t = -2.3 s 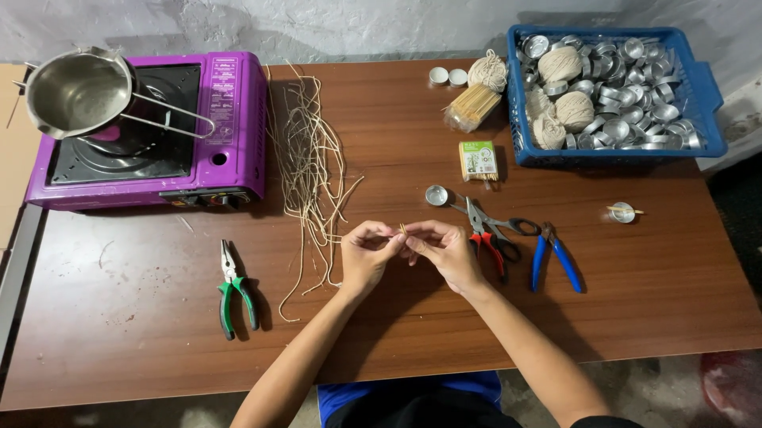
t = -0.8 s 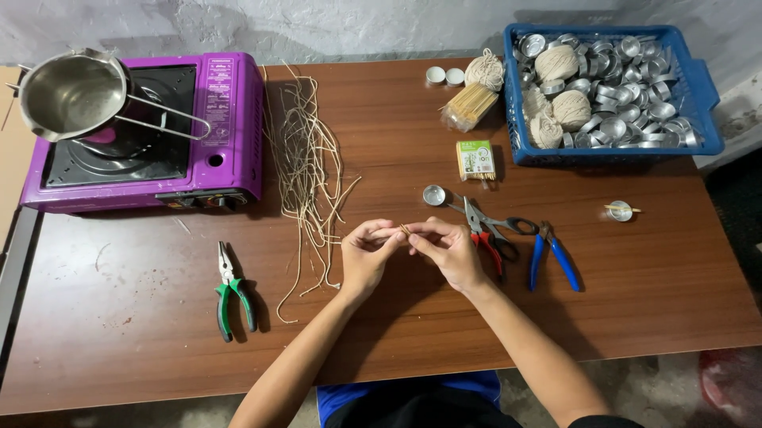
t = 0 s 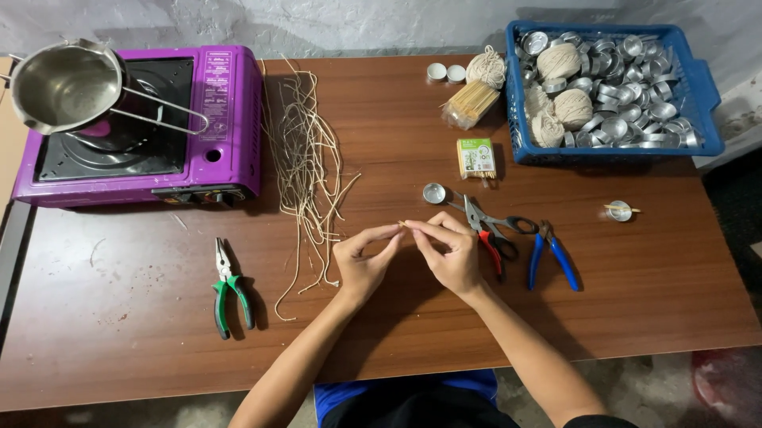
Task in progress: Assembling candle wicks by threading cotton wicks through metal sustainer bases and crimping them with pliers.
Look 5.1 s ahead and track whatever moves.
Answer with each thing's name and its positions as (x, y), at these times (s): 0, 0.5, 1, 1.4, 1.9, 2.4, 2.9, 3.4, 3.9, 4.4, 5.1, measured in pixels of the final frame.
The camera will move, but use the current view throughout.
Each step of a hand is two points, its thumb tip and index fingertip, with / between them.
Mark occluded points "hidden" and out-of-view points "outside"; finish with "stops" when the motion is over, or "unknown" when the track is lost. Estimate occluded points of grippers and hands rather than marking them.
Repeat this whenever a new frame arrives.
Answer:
small wooden toothpick wick holder: (402, 224) (406, 222) (406, 233) (400, 246) (405, 235) (408, 224) (405, 230) (393, 249) (405, 224) (407, 235) (397, 266)
left hand: (406, 234)/(400, 225) (406, 236)/(405, 232) (405, 240)/(403, 236) (401, 238)/(401, 234) (400, 230)/(402, 231) (405, 235)/(405, 232) (402, 236)/(398, 231) (389, 243)/(388, 236) (401, 237)/(399, 232) (395, 238)/(390, 238) (401, 259)/(396, 267)
right hand: (415, 229)/(407, 223) (419, 228)/(407, 218) (422, 232)/(406, 228) (409, 239)/(400, 242) (414, 230)/(408, 234) (418, 225)/(411, 222) (418, 229)/(409, 228) (403, 245)/(401, 246) (415, 226)/(410, 225) (417, 236)/(412, 236) (402, 260)/(402, 263)

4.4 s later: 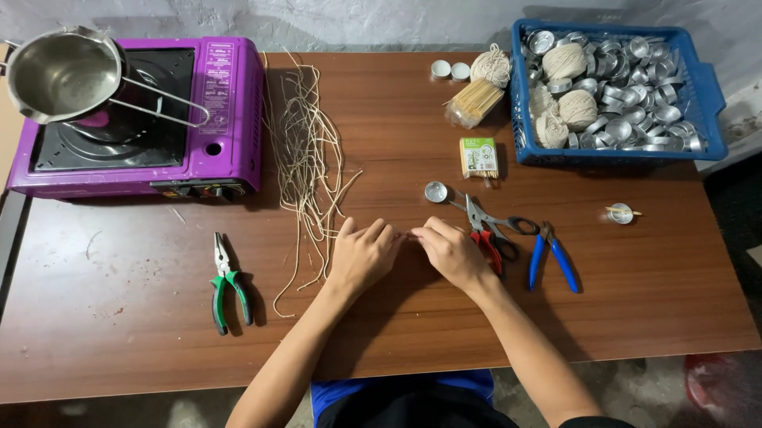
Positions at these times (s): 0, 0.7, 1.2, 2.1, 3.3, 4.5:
small wooden toothpick wick holder: (408, 235) (399, 266) (406, 236) stops
left hand: (397, 237)/(391, 238) (403, 260)/(397, 267) (404, 238)/(405, 238) (408, 246)/(403, 240) (403, 240)/(403, 236) (402, 237)/(400, 243)
right hand: (419, 236)/(414, 236) (404, 261)/(403, 264) (411, 239)/(408, 241) (406, 246)/(401, 248) (406, 244)/(405, 242) (408, 244)/(406, 242)

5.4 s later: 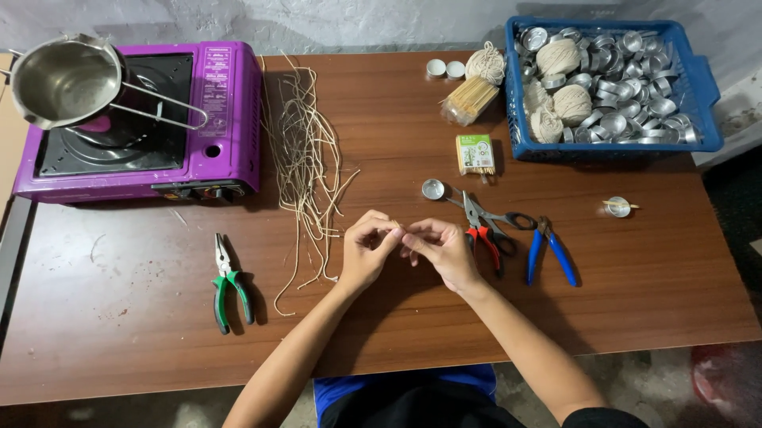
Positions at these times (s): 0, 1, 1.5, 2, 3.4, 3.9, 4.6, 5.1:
red and black pliers: (479, 227) (462, 238) (431, 249) stops
left hand: (401, 230)/(401, 229) (397, 222)/(397, 221) (401, 223)/(401, 218) stops
right hand: (401, 237)/(401, 231) (465, 249)/(466, 266) (437, 258)/(433, 261) (430, 262)/(432, 263) (431, 266)/(441, 272) stops

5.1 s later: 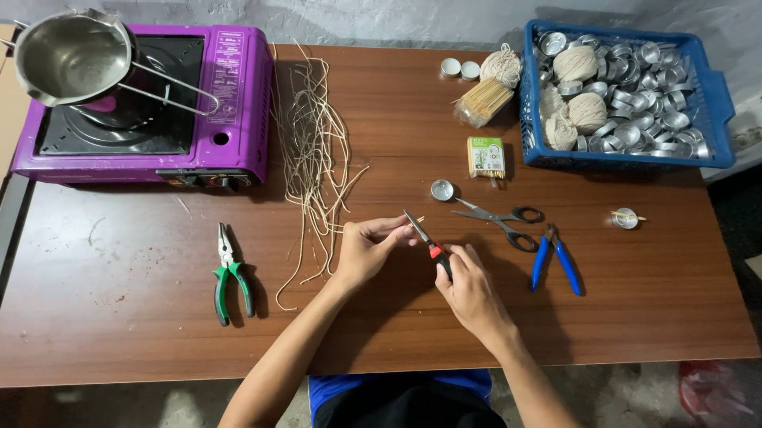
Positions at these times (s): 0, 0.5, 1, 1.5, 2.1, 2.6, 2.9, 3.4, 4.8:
right hand: (435, 266)/(446, 269) (436, 265)/(435, 261) (436, 265)/(447, 267) (435, 267)/(449, 269) (440, 262)/(448, 267) (445, 261)/(452, 261) (449, 260)/(448, 260) (439, 261)/(446, 267) (437, 262)/(448, 265)

